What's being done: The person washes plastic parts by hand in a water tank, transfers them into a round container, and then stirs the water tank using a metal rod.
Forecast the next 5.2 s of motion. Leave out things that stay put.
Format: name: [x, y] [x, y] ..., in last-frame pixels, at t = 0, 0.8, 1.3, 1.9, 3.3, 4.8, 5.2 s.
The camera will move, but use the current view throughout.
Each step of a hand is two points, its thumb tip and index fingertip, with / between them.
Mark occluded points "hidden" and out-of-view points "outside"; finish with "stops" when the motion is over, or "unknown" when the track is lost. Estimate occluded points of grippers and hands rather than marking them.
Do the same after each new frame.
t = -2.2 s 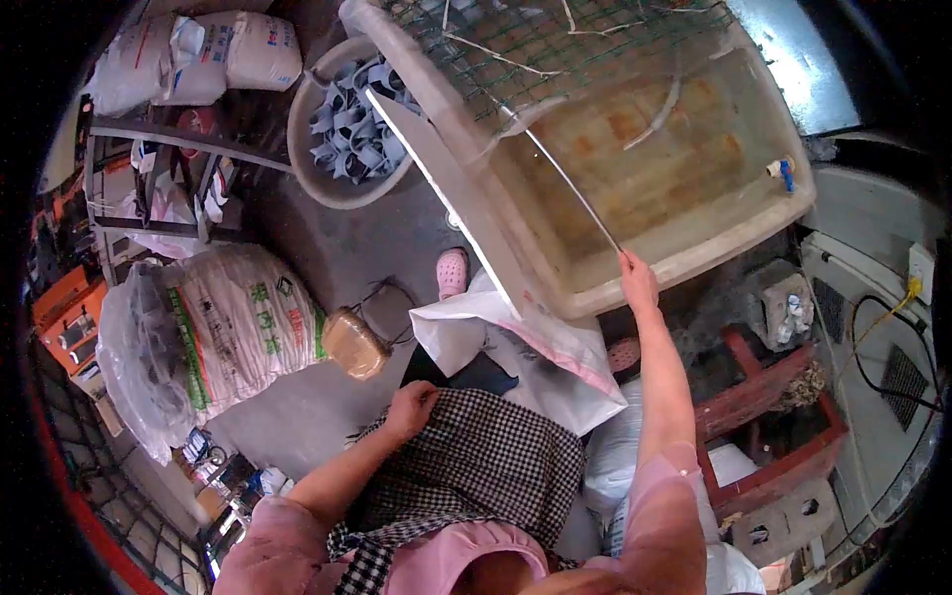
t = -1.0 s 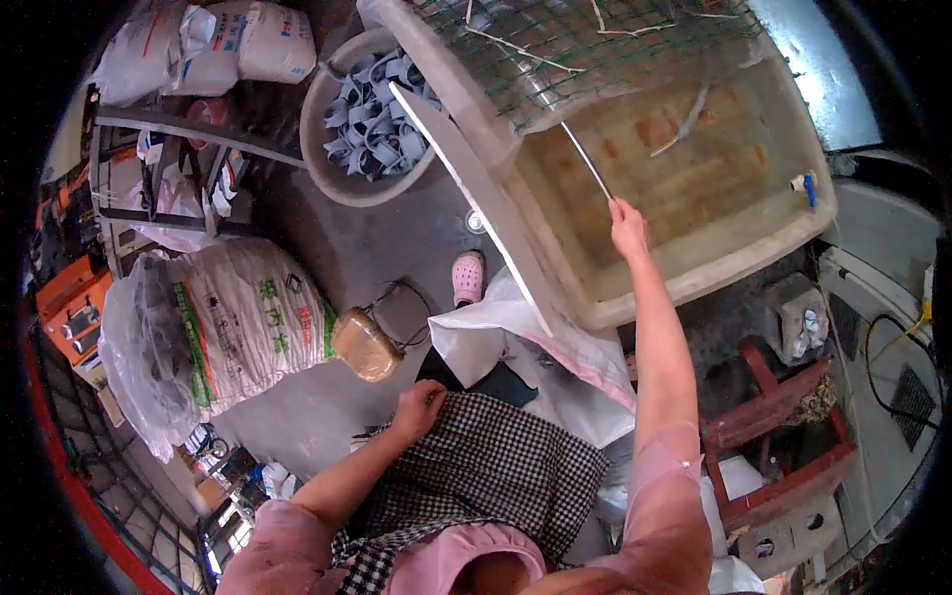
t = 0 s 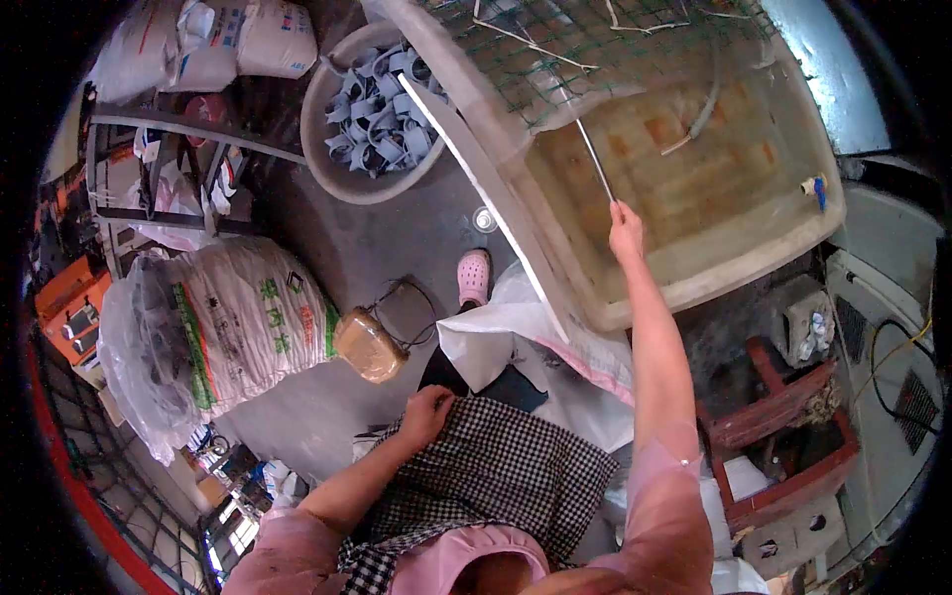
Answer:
long metal rod: [582, 129] [575, 137] [562, 129] [583, 114] [587, 153] [564, 140] [613, 203]
right hand: [613, 205]/[616, 201] [613, 211]/[617, 211] [597, 191]/[599, 186] [618, 154]/[625, 147] [629, 234]/[631, 231] [605, 206]/[607, 205] [654, 283]/[656, 281]

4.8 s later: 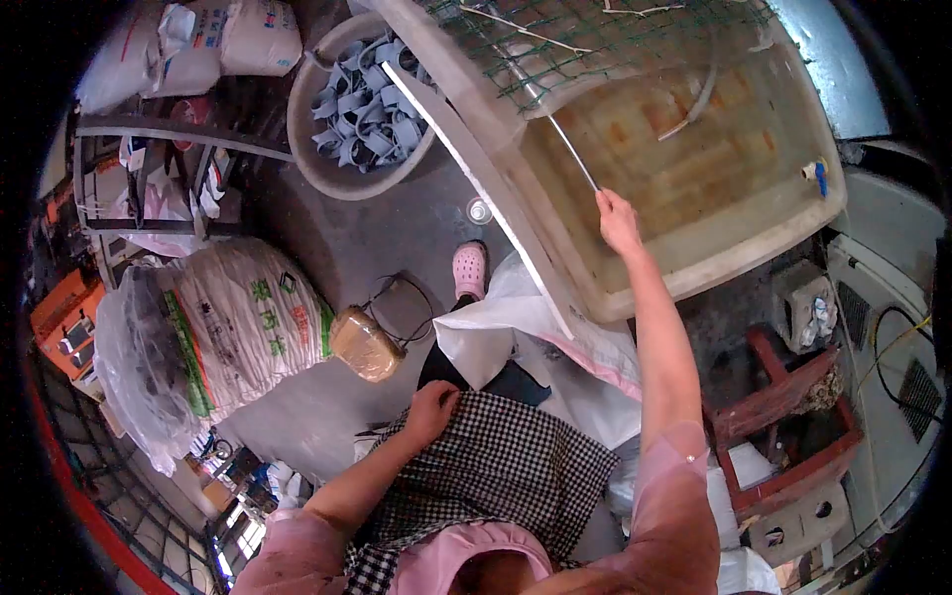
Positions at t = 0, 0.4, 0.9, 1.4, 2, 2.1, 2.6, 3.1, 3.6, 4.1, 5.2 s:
long metal rod: [556, 126] [610, 190] [587, 115] [559, 102] [577, 116] [586, 124] [570, 108] [568, 115] [574, 117] [574, 107] [731, 289]
right hand: [602, 194]/[603, 193] [654, 273]/[657, 270] [618, 185]/[620, 187] [597, 161]/[599, 161] [619, 187]/[620, 185] [631, 192]/[632, 188] [612, 168]/[614, 162] [601, 176]/[602, 176] [613, 182]/[616, 177] [608, 171]/[610, 167] [757, 458]/[763, 438]

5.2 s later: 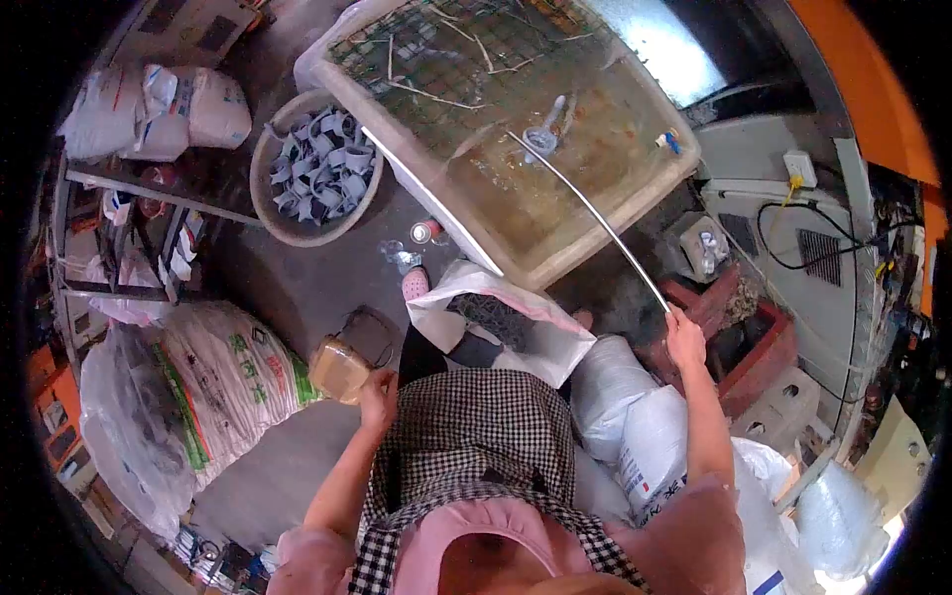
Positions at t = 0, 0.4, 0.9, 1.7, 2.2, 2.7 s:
long metal rod: [601, 219] [626, 236] [595, 241] [517, 150] [605, 211] [568, 167]
gray-blue plastic part: [540, 140] [539, 151] [523, 154] hidden hidden hidden
left hand: [395, 378]/[391, 376] [402, 380]/[397, 378] [413, 369]/[409, 366] [411, 368]/[408, 366] [417, 363]/[414, 361] [402, 373]/[398, 370]
right hand: [670, 316]/[670, 306] [688, 347]/[691, 336] [643, 322]/[644, 315] [545, 195]/[543, 195] [669, 316]/[672, 321] [632, 292]/[634, 293]

